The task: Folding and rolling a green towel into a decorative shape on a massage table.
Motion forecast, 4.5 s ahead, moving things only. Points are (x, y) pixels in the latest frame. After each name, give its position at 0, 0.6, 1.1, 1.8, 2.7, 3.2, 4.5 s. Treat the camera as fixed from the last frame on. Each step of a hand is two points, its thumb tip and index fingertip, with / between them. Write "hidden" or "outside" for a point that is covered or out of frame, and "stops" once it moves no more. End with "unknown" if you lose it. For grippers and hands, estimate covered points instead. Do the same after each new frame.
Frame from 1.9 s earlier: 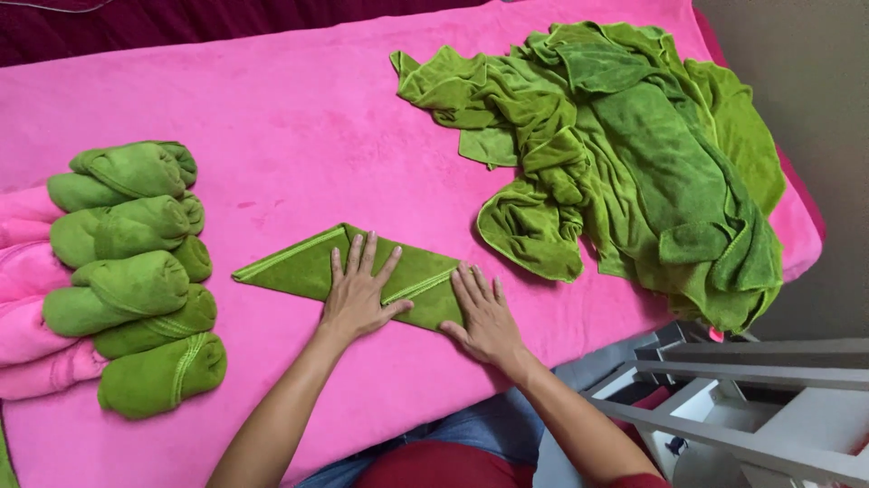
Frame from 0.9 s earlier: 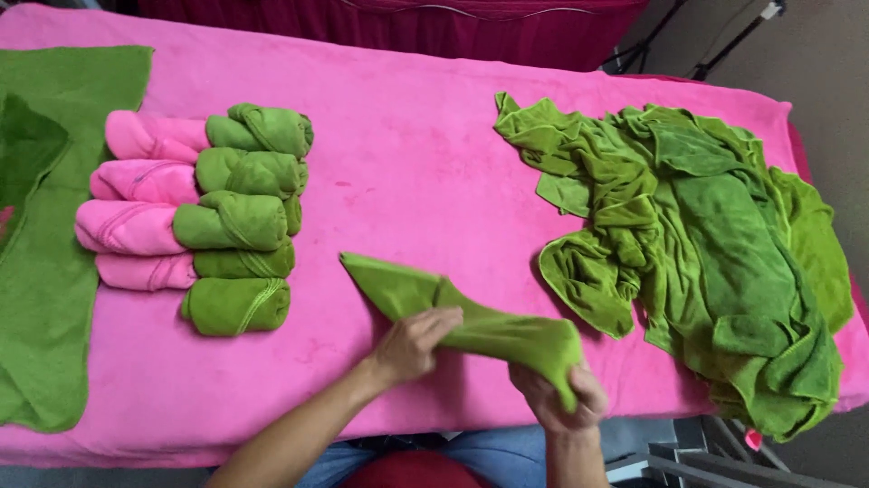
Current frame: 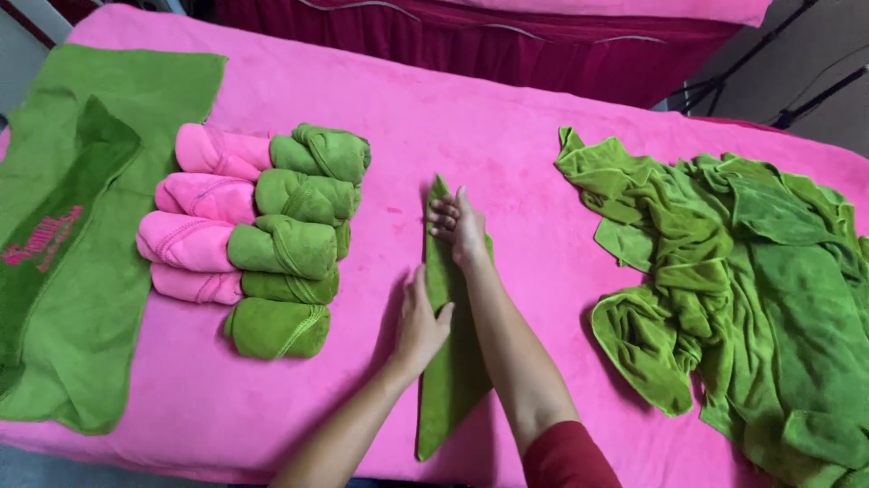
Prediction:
green towel: (455, 323) (454, 313) (459, 318) (458, 310) (460, 309) (460, 309) (458, 290)
left hand: (451, 306)/(420, 263) (455, 328)/(451, 288) (455, 335)/(450, 290) (451, 421)/(453, 372) (413, 428)/(445, 404) (430, 431)/(449, 419) (449, 345)/(443, 315)
right hand: (463, 188)/(442, 199) (413, 227)/(425, 194) (419, 217)/(432, 188) (430, 333)/(433, 288) outside/(408, 475) (481, 413)/(482, 378) (477, 356)/(497, 352)

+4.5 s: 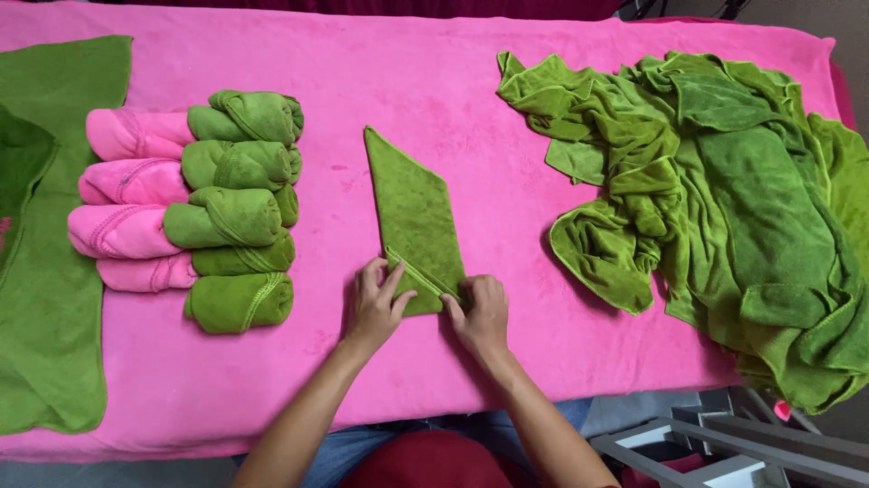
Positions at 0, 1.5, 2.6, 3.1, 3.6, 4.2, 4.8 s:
green towel: (414, 237) (415, 234) (412, 222) (409, 218) (407, 211) (401, 201) (393, 187)
left hand: (415, 291)/(402, 263) (411, 301)/(405, 259) (399, 275)/(400, 259) (395, 264)/(398, 258) (399, 258)/(396, 243) (397, 224)/(387, 225) (395, 218)/(375, 209)
right hand: (444, 297)/(462, 289) (434, 321)/(427, 300) (403, 268)/(407, 263) (403, 261)/(417, 268) (404, 252)/(409, 244) (401, 205)/(413, 212) (402, 189)/(412, 190)

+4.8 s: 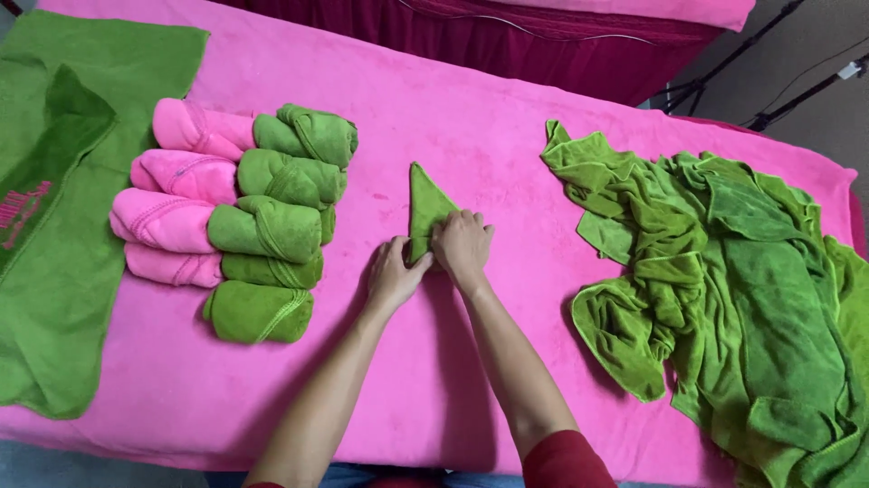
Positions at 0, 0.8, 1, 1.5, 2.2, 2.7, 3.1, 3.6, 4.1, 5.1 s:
green towel: (432, 225) (434, 234) (427, 288) (421, 382) (439, 353) (442, 362) (439, 355) (434, 349) stops
left hand: (431, 256)/(410, 243) (432, 270)/(423, 269) (451, 301)/(431, 285) (418, 387)/(435, 344) (428, 369)/(431, 330) (429, 388)/(435, 378) (446, 380)/(436, 387) (433, 366)/(425, 382) (422, 365)/(429, 358) (440, 356)/(420, 360)
right hand: (439, 228)/(448, 230) (443, 260)/(444, 234) (426, 316)/(438, 314) (455, 396)/(450, 365) (453, 398)/(448, 370) (455, 388)/(447, 384) (450, 374)/(457, 364) (445, 373)/(440, 360) (437, 382)/(435, 374) (430, 377)/(438, 363)

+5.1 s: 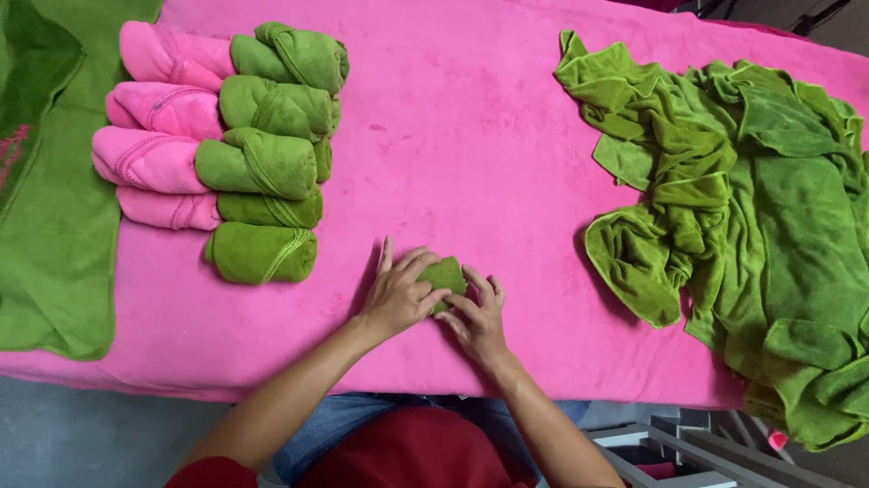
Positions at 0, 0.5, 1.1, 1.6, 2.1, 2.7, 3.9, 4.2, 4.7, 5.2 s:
green towel: (439, 286) (430, 282) (414, 271) (434, 285) (440, 262) (438, 264) (440, 273) (439, 268) (447, 267) (233, 293)
left hand: (446, 291)/(426, 296) (437, 317)/(422, 298) (424, 290)/(406, 291) (426, 322)/(400, 310) (458, 287)/(441, 237) (450, 285)/(436, 236) (432, 304)/(439, 240) (437, 297)/(439, 234) (446, 297)/(448, 246) (244, 313)/(220, 294)
right hand: (437, 311)/(445, 298) (438, 278)/(449, 240) (424, 233)/(432, 232) (457, 301)/(442, 264) (455, 241)/(461, 243) (477, 233)/(460, 224) (448, 247)/(456, 246) (468, 249)/(462, 233) (471, 289)/(475, 242) (484, 288)/(485, 279)

